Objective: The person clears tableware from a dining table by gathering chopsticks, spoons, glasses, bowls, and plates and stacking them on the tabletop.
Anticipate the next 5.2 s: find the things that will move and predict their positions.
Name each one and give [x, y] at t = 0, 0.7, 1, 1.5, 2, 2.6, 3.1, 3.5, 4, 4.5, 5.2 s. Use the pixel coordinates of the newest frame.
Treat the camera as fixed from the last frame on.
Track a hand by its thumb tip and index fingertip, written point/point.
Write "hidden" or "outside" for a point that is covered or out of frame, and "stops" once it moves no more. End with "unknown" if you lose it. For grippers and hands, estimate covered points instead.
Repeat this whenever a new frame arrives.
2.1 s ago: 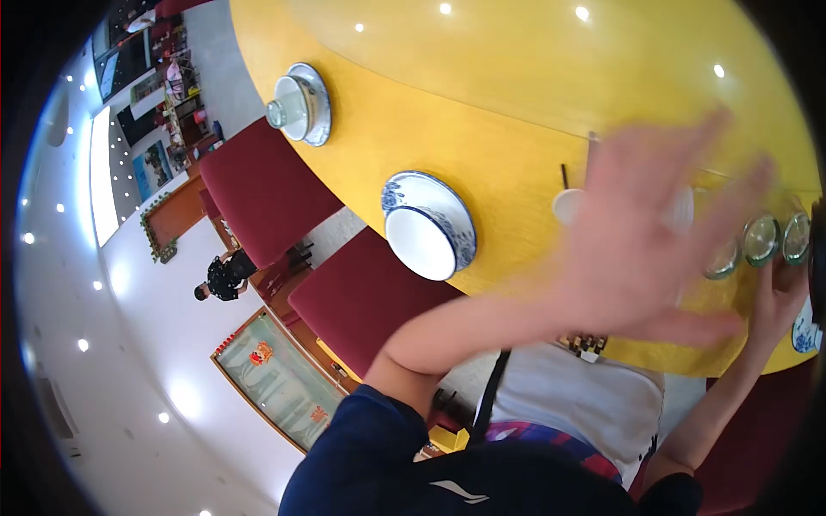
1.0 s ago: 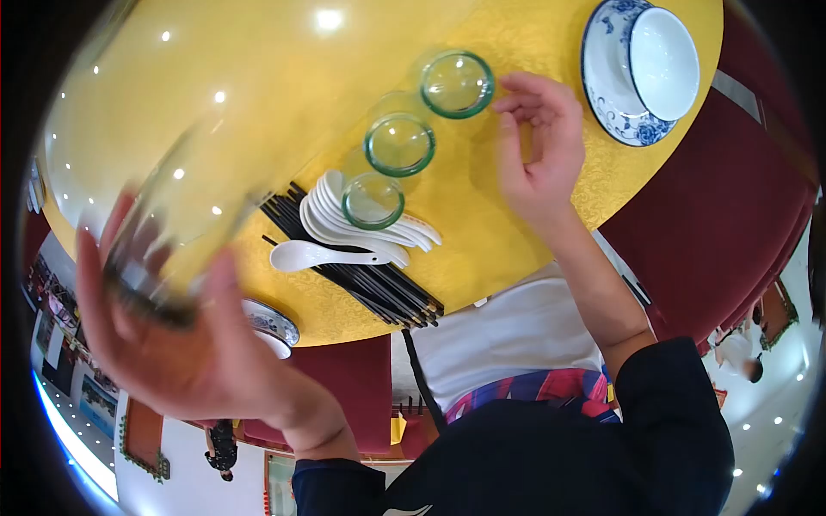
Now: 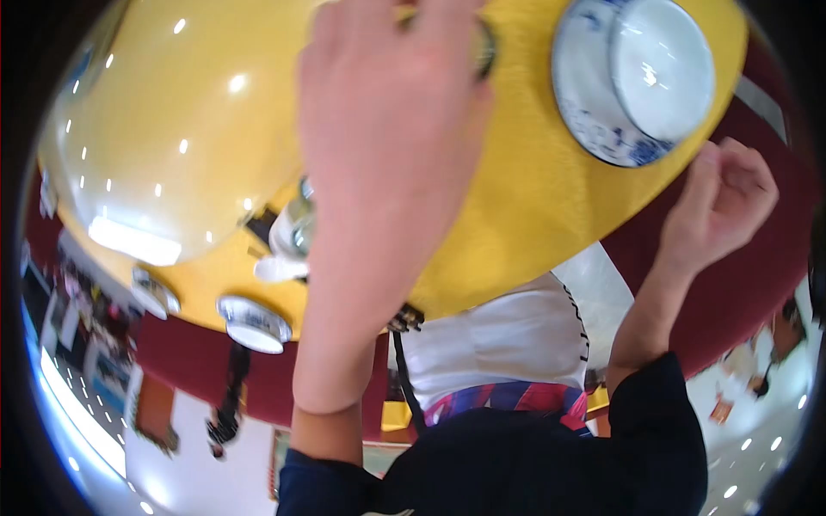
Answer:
clear glass with dark base: [472, 49] [453, 78] stops
blue-and-white patterned bowl: [151, 298] [151, 298] [153, 302] [202, 366] [243, 358] [255, 346] [258, 342] [258, 349] [367, 364] [461, 286] [481, 255]
white bowl with blue rim: [256, 334] [256, 334] [256, 334] [256, 334] [256, 334] [256, 334] [258, 329] [257, 332] [359, 330] [450, 240] [432, 205]
white bowl with blue rim: [659, 70] [659, 70] [657, 108] [650, 96] [639, 77] [644, 68] [466, 239] [447, 230] stops
left hand: [522, 26]/outside [157, 326]/[166, 330] [165, 305]/[172, 308] [209, 362]/[215, 353] [245, 361]/[253, 353] [254, 349]/[257, 342] [255, 339]/[258, 331] [252, 346]/[257, 337] [349, 352]/[345, 328] [411, 283]/[376, 239] [397, 252]/[399, 216]
right hand: [709, 149]/[740, 153] [699, 97]/[716, 89] [681, 97]/[701, 92] [673, 93]/[696, 86] [659, 84]/[685, 75] [677, 84]/[690, 74] [534, 213]/[539, 183] [526, 216]/[539, 181] [390, 397]/[380, 331] [510, 254]/[522, 204] [532, 247]/[535, 194]

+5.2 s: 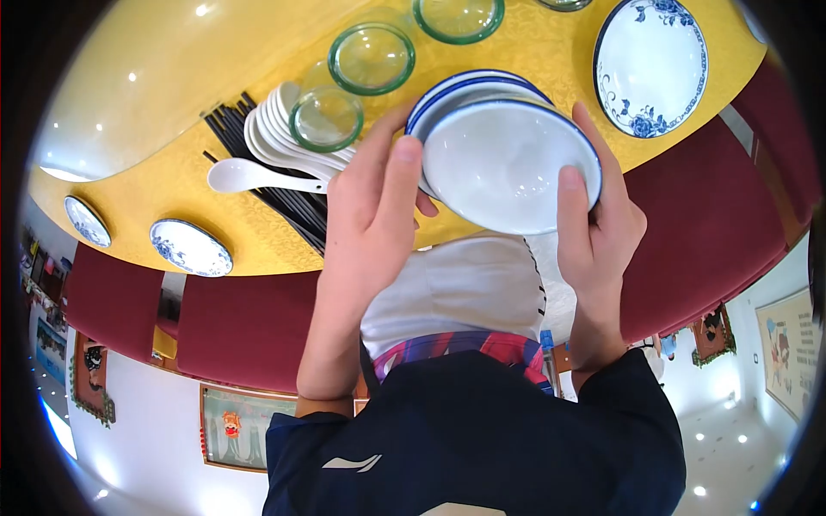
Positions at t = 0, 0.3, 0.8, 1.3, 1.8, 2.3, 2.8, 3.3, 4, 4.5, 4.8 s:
blue-and-white patterned bowl: [510, 165] [631, 184] [529, 154] [490, 88] [483, 92] [483, 92] [508, 38] hidden hidden hidden hidden
white bowl with blue rim: [475, 95] [484, 142] [447, 235] [477, 175] [503, 162] [493, 160] [543, 119] [498, 127] hidden hidden hidden
white bowl with blue rim: [472, 77] [478, 76] [461, 171] [484, 108] [489, 102] [489, 102] [519, 45] hidden hidden hidden hidden
white bowl with thin blue rim: hidden hidden hidden hidden hidden hidden hidden [594, 156] [605, 122] stops
left hand: [420, 140]/[413, 111] [432, 154]/[416, 114] [392, 232]/[386, 192] [417, 198]/[392, 150] [442, 178]/[392, 117] [449, 171]/[414, 119] [504, 138]/[464, 95] [392, 270]/[358, 207] [357, 402]/[354, 392] [351, 378]/[345, 370] [295, 392]/[287, 380]
right hand: [567, 166]/[579, 116] [664, 189]/[660, 154] [572, 159]/[582, 121] [556, 139]/[549, 94] unknown

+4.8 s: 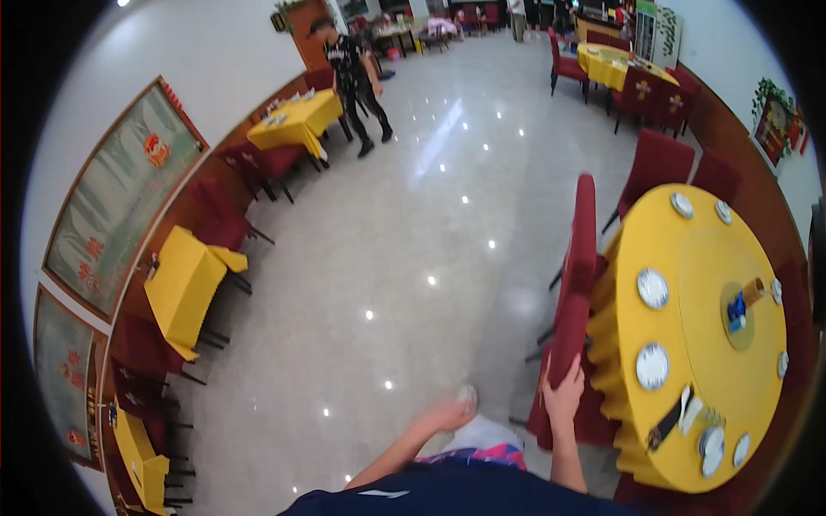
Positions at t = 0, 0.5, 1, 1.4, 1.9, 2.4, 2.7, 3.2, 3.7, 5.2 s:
clear drinking glass: hidden hidden hidden hidden [685, 205] [685, 205] [685, 205] [685, 205] [691, 198] [701, 183]
left hand: [472, 415]/[470, 402] [379, 342]/[383, 348] [446, 222]/[447, 227] [561, 133]/[566, 138] [496, 139]/[493, 142] [541, 116]/[539, 120] [578, 108]/[576, 112] [634, 121]/[631, 125] [663, 127]/[662, 131] [705, 190]/[700, 188]
right hand: [550, 385]/[582, 358] [564, 314]/[602, 294] [572, 220]/[598, 215] [573, 180]/[593, 173] [581, 132]/[589, 136] [609, 119]/[608, 125] [632, 126]/[626, 130] [680, 203]/[675, 206] [684, 197]/[681, 194] [694, 202]/[693, 203]

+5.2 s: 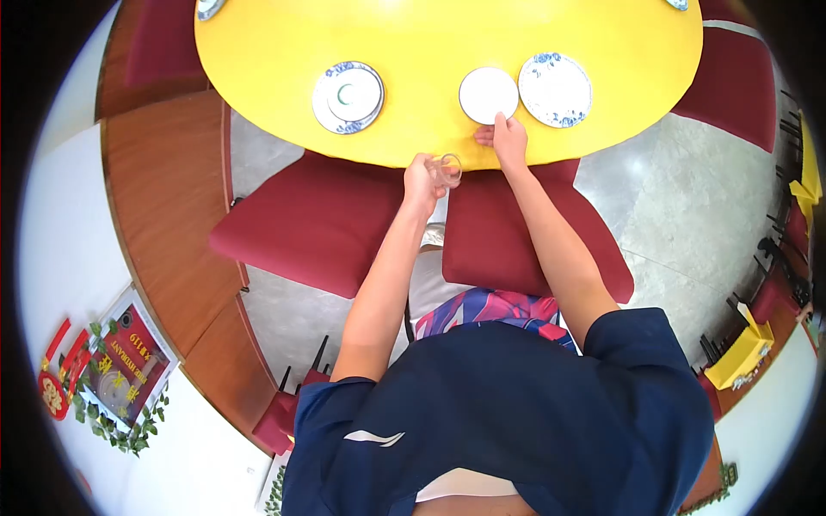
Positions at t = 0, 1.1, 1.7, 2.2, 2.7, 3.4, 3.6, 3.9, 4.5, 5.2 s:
clear drinking glass: [444, 170] [426, 162] [422, 157] [278, 283] [201, 329] [135, 217] [121, 193] [111, 156] [99, 91] [132, 17]
clear glass with green base: [348, 94] [353, 92] [331, 150] [294, 221] [213, 276] [149, 195] [134, 173] [128, 137] [117, 72] [150, 6]
left hand: [430, 152]/[445, 160] [357, 106]/[332, 81] [295, 162]/[323, 147] [252, 239]/[282, 229] [189, 300]/[200, 297] [129, 199]/[134, 197] [116, 176]/[120, 174] [110, 137]/[113, 133] [103, 69]/[104, 70] unknown
right hand: [499, 112]/[487, 120] [433, 164]/[451, 152] [443, 150]/[438, 139] [284, 288]/[274, 252] [203, 345]/[185, 323] [124, 162]/[127, 142] [136, 103]/[140, 84] [184, 17]/outside outside outside

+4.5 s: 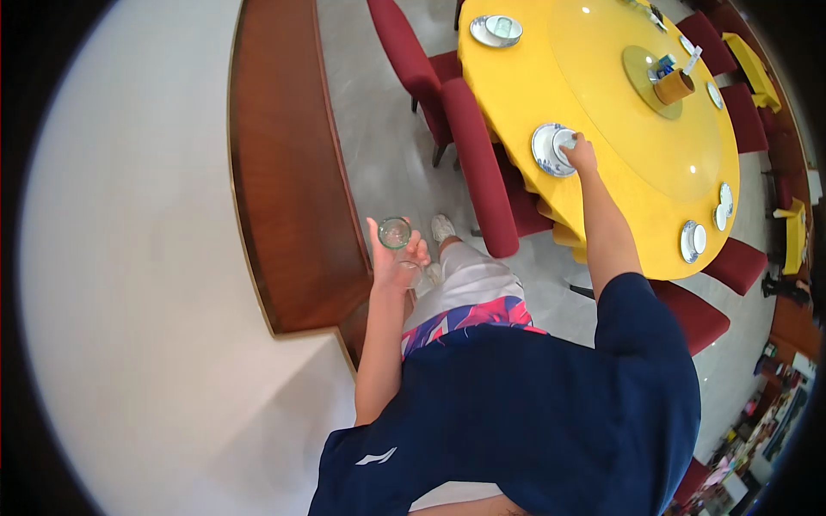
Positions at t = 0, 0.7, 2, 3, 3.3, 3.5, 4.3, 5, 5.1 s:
clear drinking glass: [407, 268] [392, 125] outside outside outside outside outside outside outside
clear glass with green base: [394, 235] [394, 105] outside outside outside outside outside outside outside
clear glass with green base: [568, 143] [564, 123] hidden outside outside outside outside outside outside
clear glass with green base: [503, 26] [503, 26] [505, 28] outside outside outside outside outside outside
left hand: [371, 219]/[406, 221] [388, 96]/[406, 103] outside outside outside outside outside outside outside
right hand: [561, 147]/[575, 135] [577, 112]/[570, 117] [502, 22]/[521, 33] outside outside outside outside outside outside

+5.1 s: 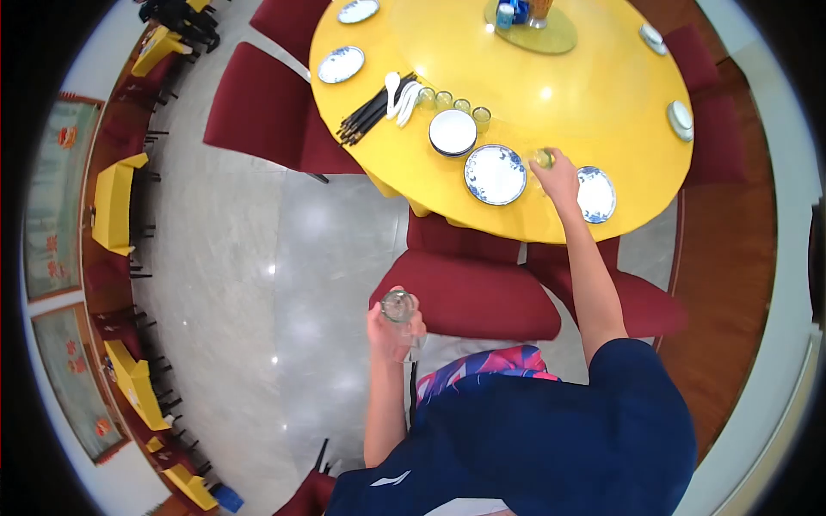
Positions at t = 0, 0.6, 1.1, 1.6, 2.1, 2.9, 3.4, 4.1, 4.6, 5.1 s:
clear drinking glass: [408, 337] [443, 207] hidden hidden hidden hidden hidden [544, 144] stops
clear glass with green base: [398, 308] [461, 171] [496, 147] [512, 120] [559, 129] [572, 148] [570, 150] [561, 143] stops
clear glass with green base: [562, 208] [549, 171] [539, 146] [526, 128] [529, 130] stops
clear glass with green base: [542, 159] [504, 124] stops
left hand: [373, 297]/[400, 282] [466, 179]/[463, 156] [497, 153]/[496, 134] [521, 128]/[524, 109] [550, 135]/[557, 117] [577, 136]/[586, 116] [575, 140]/[569, 135] [549, 117]/[537, 86] [185, 295]/[187, 299] [177, 251]/[182, 243]
right hand: [535, 154]/[550, 143] [500, 129]/[508, 117] [530, 137]/[545, 132] [521, 136]/[534, 116] [548, 139]/[557, 120] [562, 152]/[575, 141] [565, 156]/[572, 144] [572, 181]/[603, 165] [317, 210]/[335, 179] [238, 159]/[252, 135]

